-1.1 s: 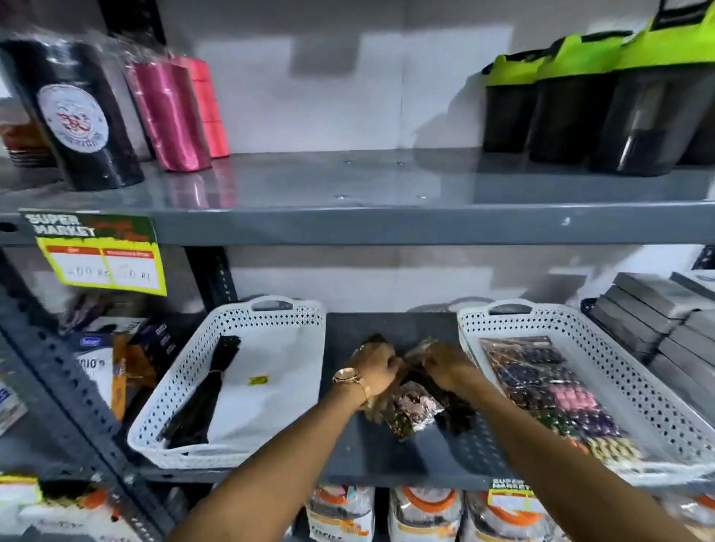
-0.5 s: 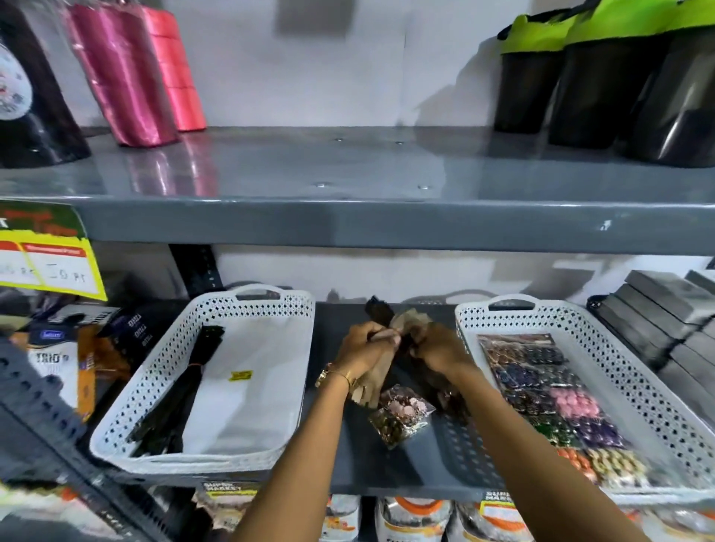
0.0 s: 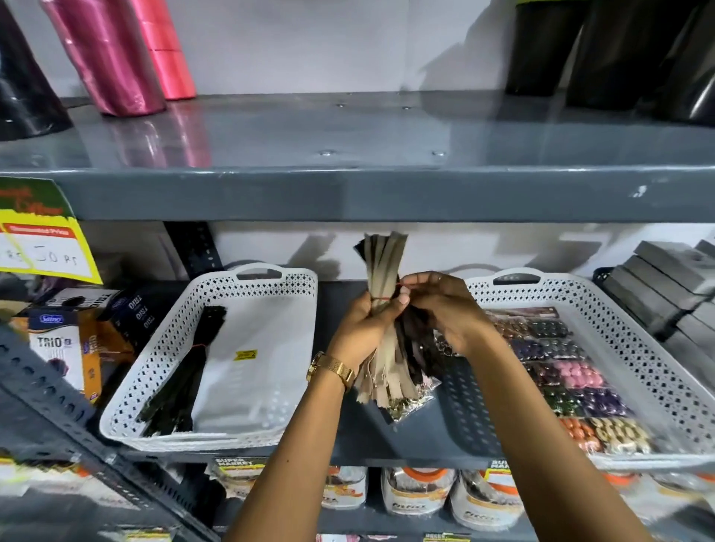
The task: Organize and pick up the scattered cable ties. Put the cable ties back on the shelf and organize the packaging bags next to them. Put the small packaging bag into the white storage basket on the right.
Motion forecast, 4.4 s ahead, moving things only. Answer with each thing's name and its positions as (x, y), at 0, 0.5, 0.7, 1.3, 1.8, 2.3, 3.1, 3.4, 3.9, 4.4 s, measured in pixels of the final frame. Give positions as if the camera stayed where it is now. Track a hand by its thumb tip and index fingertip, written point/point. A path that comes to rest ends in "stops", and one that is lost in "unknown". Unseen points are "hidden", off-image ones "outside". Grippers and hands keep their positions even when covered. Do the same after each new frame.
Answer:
beige zipper (cable tie) bundle: (384, 330) (346, 360) (346, 368) (318, 358) (343, 355) (349, 369) (367, 373) (354, 377) (347, 371) (347, 371)
dark brown zipper (cable tie) bundle: (414, 335) (374, 369) (374, 377) (348, 368) (374, 364) (380, 379) (397, 381) (386, 381) (383, 362) (388, 368)
small bag of pink buttons: (411, 400) (411, 400) (411, 400) (411, 400) (411, 400) (411, 400) (411, 400) (411, 400) (441, 352) (457, 366)
small bag of blue buttons: hidden hidden hidden (449, 372) (449, 372) (449, 372) (449, 372) (449, 372) (449, 372) (480, 382)
left hand: (404, 304)/(408, 301) (374, 328)/(369, 327) (372, 338)/(361, 345) (348, 325)/(317, 340) (372, 325)/(355, 337) (380, 339)/(373, 342) (385, 343)/(385, 342) (369, 359)/(344, 342) (406, 353)/(400, 331) (468, 374)/(434, 354)
right hand: (406, 297)/(399, 287) (374, 390)/(399, 350) (407, 379)/(431, 339) (352, 352)/(349, 317) (408, 346)/(435, 324) (416, 345)/(431, 330) (397, 361)/(392, 372) (386, 374)/(391, 364) (452, 336)/(439, 322) (452, 344)/(442, 335)

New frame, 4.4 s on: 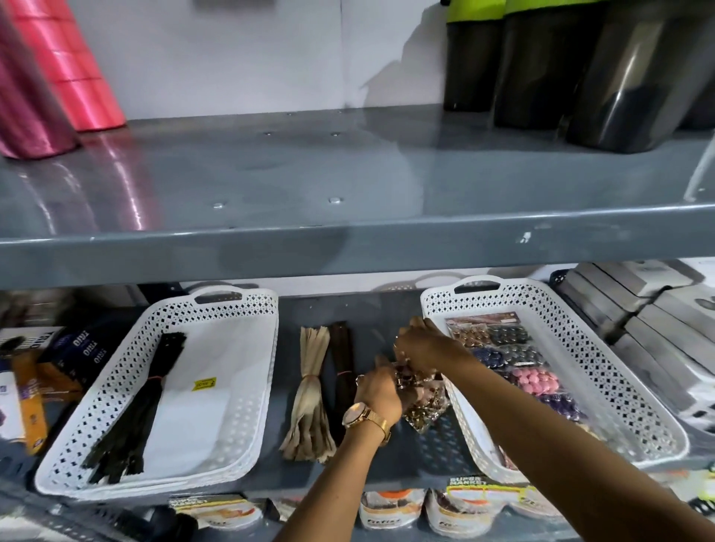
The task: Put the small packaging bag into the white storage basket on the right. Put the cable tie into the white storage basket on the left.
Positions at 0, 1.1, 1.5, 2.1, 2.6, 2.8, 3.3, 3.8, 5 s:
beige zipper (cable tie) bundle: (309, 391) (309, 391) (309, 391) (309, 391) (309, 391) (309, 391) (309, 391) (309, 391) (326, 385)
dark brown zipper (cable tie) bundle: (344, 378) (344, 378) (344, 378) (344, 378) (344, 378) (344, 378) (344, 378) (344, 378) (354, 393)
small bag of pink buttons: (409, 387) (543, 426) (534, 446) stops
small bag of blue buttons: (428, 405) (602, 430) (585, 442) stops
small bag of cream-gold buttons: hidden (443, 410) (443, 410) (414, 398) (395, 391) (386, 369) (514, 373) hidden (507, 411)
small bag of copper buttons: (413, 351) (413, 351) (413, 351) (413, 351) (414, 367) (411, 322) (551, 365) (548, 403) (550, 408)
left hand: (426, 390)/(394, 370) (518, 415)/(538, 397) (506, 392)/(498, 371) (428, 410)/(404, 391) (405, 397)/(380, 376) (396, 370)/(378, 353) (520, 379)/(514, 354) (530, 416)/(511, 386) (328, 391)/(325, 357)
right hand: (413, 358)/(404, 349) (581, 415)/(559, 398) (550, 391)/(543, 372) (419, 341)/(399, 334) (410, 369)/(397, 349) (410, 323)/(409, 303) (548, 367)/(544, 351) (567, 398)/(560, 385) (349, 388)/(360, 376)

